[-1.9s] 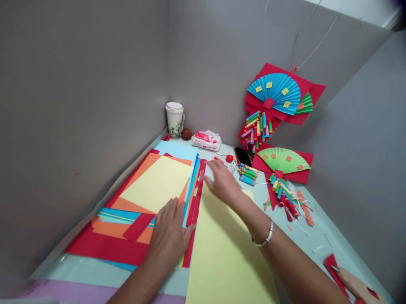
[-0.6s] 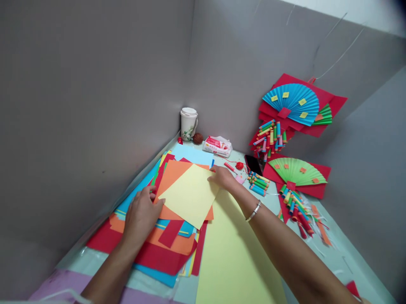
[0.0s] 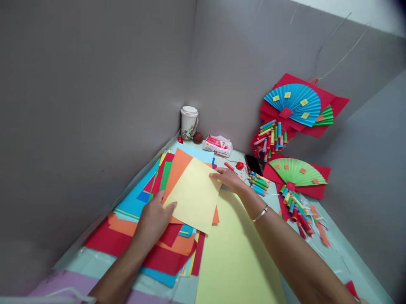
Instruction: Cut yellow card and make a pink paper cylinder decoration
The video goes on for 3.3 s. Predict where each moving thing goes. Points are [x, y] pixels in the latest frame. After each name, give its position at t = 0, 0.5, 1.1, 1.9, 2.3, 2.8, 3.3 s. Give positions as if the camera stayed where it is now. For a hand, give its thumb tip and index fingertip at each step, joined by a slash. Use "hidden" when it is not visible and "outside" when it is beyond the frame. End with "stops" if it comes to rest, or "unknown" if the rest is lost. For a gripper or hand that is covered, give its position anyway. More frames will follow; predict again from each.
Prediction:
yellow and orange card sheets: [192, 193] [161, 168] [148, 154] [156, 158] [150, 154] [133, 151] [150, 157]
green card sheet: [166, 175] [166, 175] [166, 175] [179, 185] [178, 186] [173, 183] [167, 179]
long red card strip: [171, 234] [171, 234] [171, 234] [171, 234] [180, 211] [178, 211] [173, 209]
left hand: [176, 199]/[170, 192] [153, 191]/[156, 181] [144, 192]/[148, 177] [145, 191]/[149, 179] [144, 192]/[146, 179] stops
right hand: [210, 175]/[209, 175] [214, 165]/[211, 171] [201, 190]/[205, 194] [203, 197]/[205, 200] [198, 191]/[200, 195] [196, 190]/[196, 193] [195, 165]/[196, 166]

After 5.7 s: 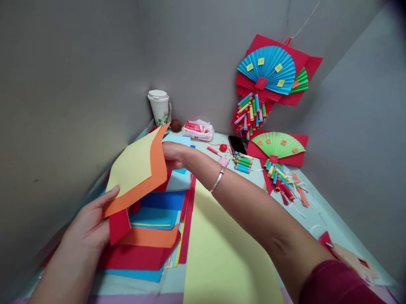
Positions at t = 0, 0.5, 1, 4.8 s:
right hand: [138, 149]/[136, 152] [156, 157]/[153, 161] [154, 160]/[147, 154] unknown

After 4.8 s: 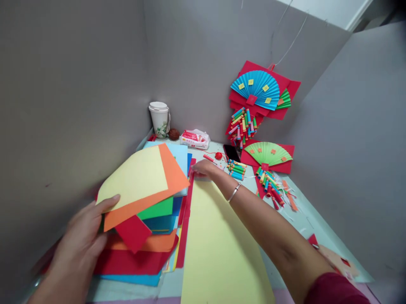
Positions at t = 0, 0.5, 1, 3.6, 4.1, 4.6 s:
yellow and orange card sheets: hidden [145, 184] [132, 181] [130, 175] [137, 178] [151, 185]
green card sheet: hidden [163, 220] [106, 229] hidden hidden [142, 224]
long red card strip: hidden [145, 241] [103, 188] [105, 196] [104, 218] [104, 230]
stack of colored card sheets: [146, 253] [146, 253] [157, 197] [154, 189] [163, 192] [173, 213]

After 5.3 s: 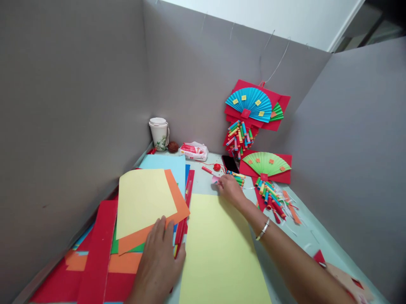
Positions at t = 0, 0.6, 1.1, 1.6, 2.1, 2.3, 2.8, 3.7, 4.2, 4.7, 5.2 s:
small pink paper with blue edges: [216, 181] [212, 230] [214, 255] [214, 259] [216, 262] [222, 265] [238, 288] [225, 268] [220, 276] [225, 278] [231, 271]
left hand: [177, 242]/[171, 223] [191, 233]/[186, 221] [201, 246]/[194, 235] [199, 243]/[195, 242] [201, 250]/[196, 242] [203, 258]/[205, 257] [198, 276]/[214, 283] [207, 254]/[207, 265] [202, 250]/[195, 269] [208, 260]/[205, 271] [211, 260]/[207, 263]
right hand: [220, 185]/[217, 186] [210, 236]/[209, 227] [208, 256]/[213, 256] [213, 254]/[215, 259] [216, 257]/[218, 258] [218, 265]/[222, 256] [240, 278]/[235, 291] [227, 271]/[220, 274] [216, 295]/[213, 288] [222, 255]/[223, 246] [229, 246]/[228, 257]

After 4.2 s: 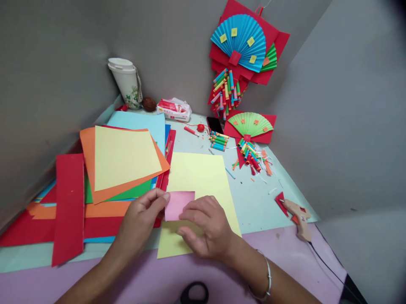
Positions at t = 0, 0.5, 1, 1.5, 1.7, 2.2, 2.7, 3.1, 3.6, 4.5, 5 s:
small pink paper with blue edges: [179, 205] [186, 209] [190, 204] [182, 204] [181, 203] [180, 206] [186, 205] [181, 205] [177, 203] [170, 203] [169, 205]
left hand: [173, 194]/[166, 210] [178, 201]/[175, 211] [181, 201]/[179, 205] [173, 192]/[170, 204] [174, 195]/[171, 202] [174, 194]/[173, 200] [176, 198]/[175, 194] [174, 193]/[173, 197] [169, 190]/[168, 195] [167, 187]/[167, 195] [165, 187]/[166, 199]
right hand: [184, 225]/[182, 221] [193, 197]/[196, 192] [199, 189]/[199, 199] [179, 218]/[188, 212] [184, 214]/[190, 215] [186, 203]/[188, 201] [198, 188]/[198, 204] [193, 191]/[192, 203] [184, 202]/[186, 210] [167, 137]/[168, 140] unknown

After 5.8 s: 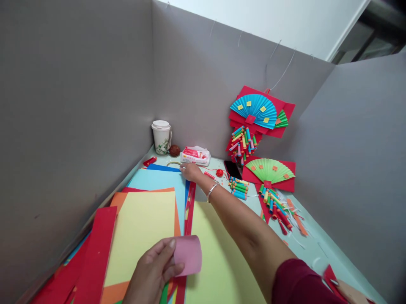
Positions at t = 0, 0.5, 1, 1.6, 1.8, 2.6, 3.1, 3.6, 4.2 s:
small pink paper with blue edges: [188, 255] [189, 256] [189, 257] [217, 284] outside [214, 275] [206, 270] [210, 280] [212, 281]
thin white tape roll: [174, 165] [177, 161] [183, 148] [212, 232] [224, 253] [264, 277] [232, 279] [233, 268] [235, 268]
left hand: [181, 239]/[182, 244] [181, 240]/[183, 244] [181, 239]/[184, 244] [204, 255]/[207, 254] [225, 269]/[228, 272] [210, 257]/[205, 251] [203, 255]/[200, 254] [211, 261]/[208, 255] [213, 263]/[211, 258]
right hand: [180, 172]/[182, 168] [179, 171]/[181, 166] [189, 153]/[188, 147] [224, 235]/[222, 229] [237, 244]/[235, 238] [255, 287]/[259, 297] [223, 303]/outside [224, 288]/[219, 293] [226, 284]/[216, 279]

